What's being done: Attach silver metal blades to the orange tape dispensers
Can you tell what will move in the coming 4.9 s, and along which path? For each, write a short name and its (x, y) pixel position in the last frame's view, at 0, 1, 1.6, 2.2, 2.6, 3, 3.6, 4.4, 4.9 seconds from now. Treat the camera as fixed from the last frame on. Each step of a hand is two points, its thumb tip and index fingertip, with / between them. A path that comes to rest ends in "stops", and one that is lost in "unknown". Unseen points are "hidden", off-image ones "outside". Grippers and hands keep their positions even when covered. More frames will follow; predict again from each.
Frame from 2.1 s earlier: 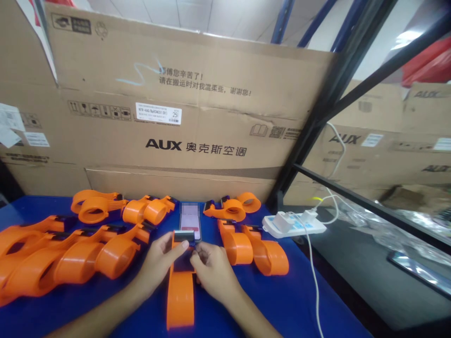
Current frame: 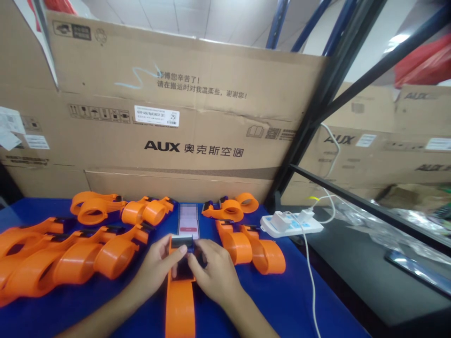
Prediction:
orange tape dispenser: (180, 296) (177, 300) (177, 297) (173, 300) (170, 301) (174, 302) (170, 306) (163, 302) (158, 303)
left hand: (187, 245)/(185, 248) (184, 243)/(183, 249) (183, 241)/(183, 241) (186, 245)/(186, 242) (185, 246)/(184, 244) (183, 242)/(185, 244) (182, 245)/(185, 249) (179, 236)/(181, 239) (173, 233)/(179, 244)
right hand: (193, 252)/(192, 253) (193, 252)/(188, 253) (193, 253)/(188, 237) (194, 258)/(188, 240) (193, 258)/(186, 241) (191, 255)/(187, 246) (194, 255)/(188, 249) (200, 242)/(196, 241) (189, 253)/(181, 241)

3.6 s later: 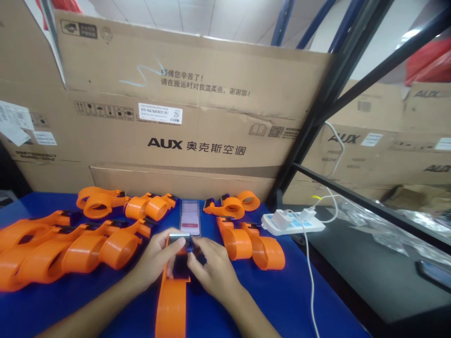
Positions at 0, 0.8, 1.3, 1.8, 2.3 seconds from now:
orange tape dispenser: (171, 296) (165, 293) (160, 293) stops
black plastic roller: hidden (182, 238) (182, 239) (203, 232) hidden
left hand: (184, 239)/(187, 244) (181, 231)/(183, 234) (175, 227)/(181, 238) unknown
right hand: (195, 249)/(189, 243) (201, 237)/(197, 236) (190, 247)/(183, 236) (203, 234)/(204, 233) (203, 235)/(201, 236)

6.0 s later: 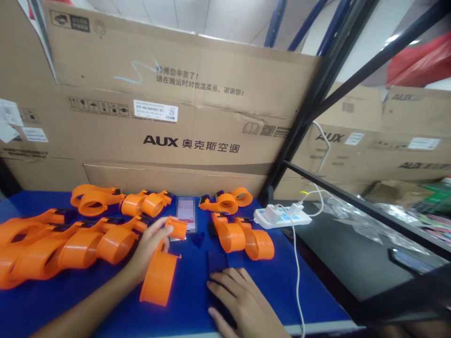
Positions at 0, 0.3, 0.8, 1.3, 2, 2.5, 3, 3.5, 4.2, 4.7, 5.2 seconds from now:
orange tape dispenser: (161, 268) (168, 257) (168, 247) (167, 213) (157, 210) stops
orange tape dispenser: (154, 204) (154, 204) (154, 204) (147, 204) (133, 181) (181, 208) (190, 227) (185, 237) (187, 241) (183, 244) (179, 247)
translucent blue plastic guard: hidden hidden hidden hidden hidden hidden hidden (187, 216) (188, 218) (192, 218) (223, 262)
left hand: (172, 225)/(174, 221) (172, 220)/(174, 214) (151, 210)/(158, 189) (148, 214)/(157, 195) (140, 190)/(142, 165) (182, 225)/(186, 190) (193, 201)/(193, 201) (184, 204)/(185, 207) (184, 205)/(183, 208) unknown
right hand: (213, 308)/(204, 283) (183, 319)/(188, 256) (168, 271)/(173, 232) (165, 229)/(168, 203) (155, 221)/(158, 199) unknown

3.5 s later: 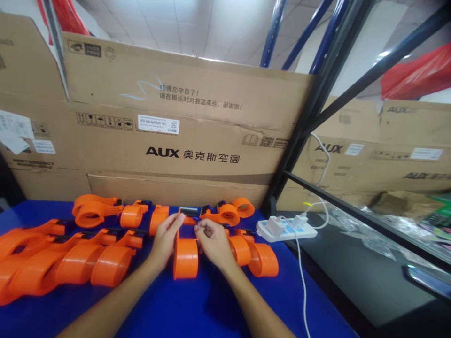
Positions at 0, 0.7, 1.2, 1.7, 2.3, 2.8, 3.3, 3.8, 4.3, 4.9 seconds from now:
orange tape dispenser: (185, 251) (187, 254) (182, 258) (178, 262) (179, 262) (180, 263) (183, 263) (185, 263) (187, 264) (188, 271)
orange tape dispenser: (239, 249) (239, 249) (239, 249) (239, 249) (234, 248) (243, 250) (256, 254) stops
orange tape dispenser: (261, 257) (261, 257) (261, 257) (261, 257) (267, 254) (282, 259) stops
silver metal blade: (188, 210) (189, 211) (188, 212) (187, 213) (188, 213) (189, 214) (188, 213) (188, 213) (189, 218) (189, 222)
translucent blue plastic guard: (187, 228) (189, 230) (192, 230) (224, 278) (222, 288) (222, 288) hidden hidden hidden hidden
right hand: (196, 225)/(197, 231) (199, 227)/(202, 235) (200, 228)/(199, 221) (236, 269)/(236, 268) (239, 248)/(237, 237) (253, 245)/(251, 236) (213, 299)/(207, 285) (199, 234)/(198, 220) (198, 231)/(196, 220) (199, 234)/(197, 224)

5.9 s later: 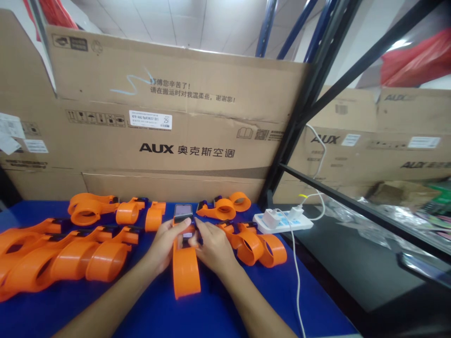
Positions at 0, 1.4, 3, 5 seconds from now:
orange tape dispenser: (185, 265) (171, 254) hidden hidden
black plastic roller: hidden (177, 213) (191, 224) hidden
left hand: (191, 219)/(189, 221) (175, 208)/(171, 226) unknown
right hand: (197, 233)/(192, 217) (208, 221)/(204, 219) (196, 230)/(192, 224) (203, 227)/(198, 225)

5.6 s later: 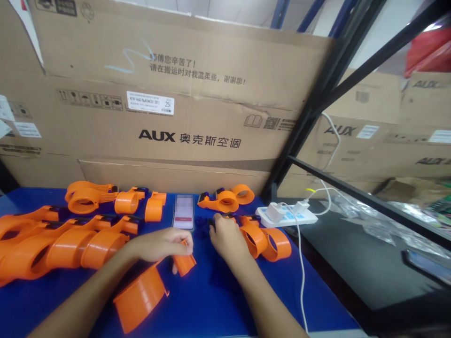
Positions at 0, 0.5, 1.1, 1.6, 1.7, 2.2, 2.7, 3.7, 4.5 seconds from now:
orange tape dispenser: (147, 289) (137, 287) (178, 248) (185, 221) (186, 217) (162, 209) (152, 209) (155, 208) (155, 208)
orange tape dispenser: (128, 202) (128, 202) (128, 202) (124, 195) (124, 194) (121, 188) (108, 177) (181, 229) (183, 240)
left hand: (193, 250)/(190, 254) (185, 246)/(181, 248) (171, 203)/(175, 209) (157, 195)/(155, 184) (146, 192)/(140, 182) (129, 182)/(127, 176) (119, 175)/(118, 167) (180, 197)/(184, 201) (185, 202)/(187, 202)
right hand: (215, 225)/(213, 222) (195, 243)/(190, 239) (189, 241)/(184, 215) (188, 239)/(188, 208) (188, 235)/(188, 206) (162, 213)/(168, 199) (152, 211)/(157, 203) (195, 205)/(196, 206) (199, 211)/(204, 220)

